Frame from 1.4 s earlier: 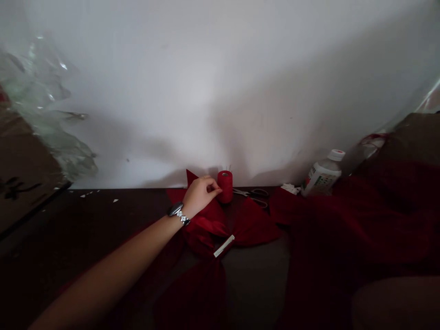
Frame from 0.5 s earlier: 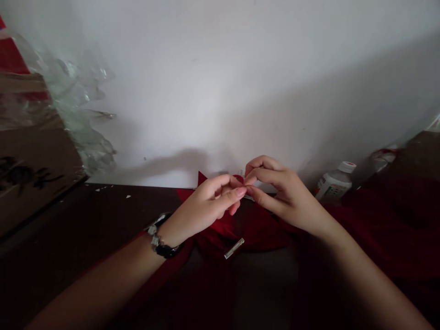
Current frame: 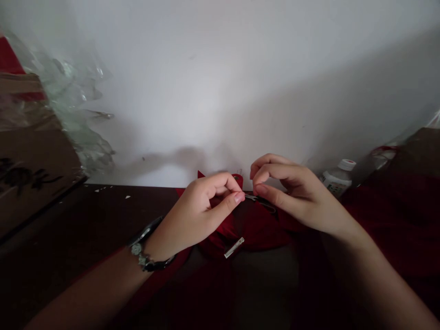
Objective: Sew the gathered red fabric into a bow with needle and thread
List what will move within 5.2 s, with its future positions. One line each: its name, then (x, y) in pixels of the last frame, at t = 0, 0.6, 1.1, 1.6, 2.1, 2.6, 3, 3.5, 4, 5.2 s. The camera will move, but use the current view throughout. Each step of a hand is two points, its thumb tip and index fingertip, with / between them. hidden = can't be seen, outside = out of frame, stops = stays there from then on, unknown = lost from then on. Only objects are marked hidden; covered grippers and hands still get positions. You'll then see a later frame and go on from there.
sewing needle with red thread: (247, 193) (248, 197) (245, 195) (244, 195) (244, 194) (244, 185) hidden hidden hidden (237, 179)
left hand: (243, 195)/(237, 206) (244, 200)/(243, 211) (241, 198)/(238, 208) (242, 197)/(236, 208) (242, 194)/(238, 206) (237, 189)/(240, 181) (239, 202)/(244, 208) (239, 206)/(236, 211) (237, 194)/(237, 198) (232, 179)/(229, 173)
right hand: (256, 189)/(259, 199) (254, 199)/(251, 201) (251, 195)/(247, 196) (252, 197)/(247, 195) (251, 198)/(248, 194) (246, 188)/(250, 192) (236, 196)/(238, 194) (233, 195)/(238, 195) (235, 187)/(239, 190) (245, 188)/(238, 185)

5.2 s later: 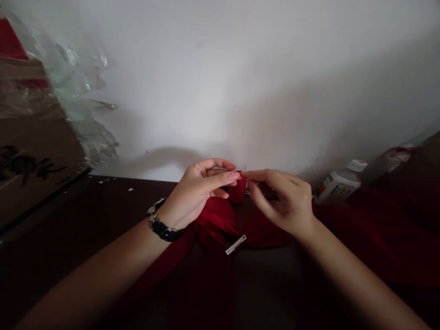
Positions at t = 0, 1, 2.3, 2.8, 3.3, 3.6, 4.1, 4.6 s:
sewing needle with red thread: (243, 175) (243, 180) (243, 180) (243, 181) (242, 180) (240, 182) (243, 184) (245, 184)
left hand: (238, 175)/(235, 169) (240, 183)/(226, 176) (243, 184)/(243, 186) (242, 184)/(242, 187) (239, 181)/(240, 187) (239, 183)/(240, 190) (237, 186)/(241, 192) (239, 187)/(242, 193)
right hand: (251, 185)/(244, 181) (247, 184)/(247, 185) (247, 183)/(247, 186) (246, 184)/(247, 188) (249, 174)/(241, 178) (243, 185)/(243, 182) stops

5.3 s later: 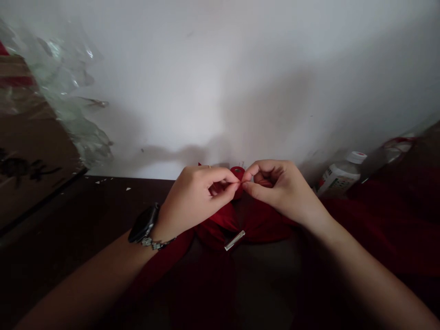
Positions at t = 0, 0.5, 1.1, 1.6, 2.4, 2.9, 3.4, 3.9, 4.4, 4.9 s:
left hand: (233, 186)/(236, 191) (232, 181)/(235, 187) (229, 179)/(235, 182) (234, 190)/(237, 195) (242, 195)/(241, 198) (244, 213)/(246, 211) (232, 184)/(240, 171) (233, 190)/(237, 194) (233, 200)/(240, 210) (240, 188)/(238, 188)
right hand: (242, 186)/(245, 190) (241, 184)/(244, 188) (243, 190)/(245, 196) (237, 193)/(228, 190) (237, 194)/(240, 196) (244, 212)/(243, 211) (248, 176)/(249, 180) (241, 181)/(244, 185) (249, 181)/(249, 186) (246, 186)/(245, 189)

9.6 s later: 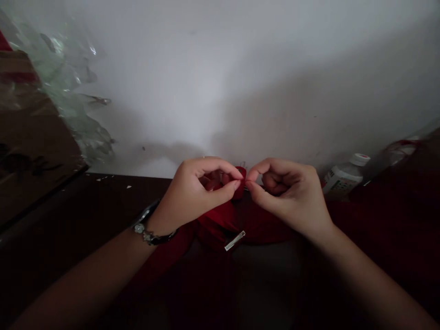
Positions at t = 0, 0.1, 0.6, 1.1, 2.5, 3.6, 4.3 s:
right hand: (249, 185)/(251, 188) (249, 185)/(251, 188) (248, 187)/(248, 188) (247, 186)/(248, 189) (249, 177)/(246, 171) (243, 185)/(247, 189) (244, 187)/(246, 189)

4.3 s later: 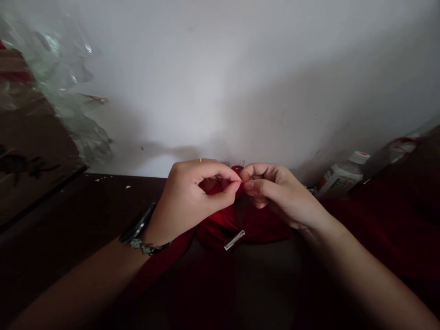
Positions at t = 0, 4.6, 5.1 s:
left hand: (235, 183)/(239, 187) (249, 196)/(245, 181) (247, 195)/(243, 180)

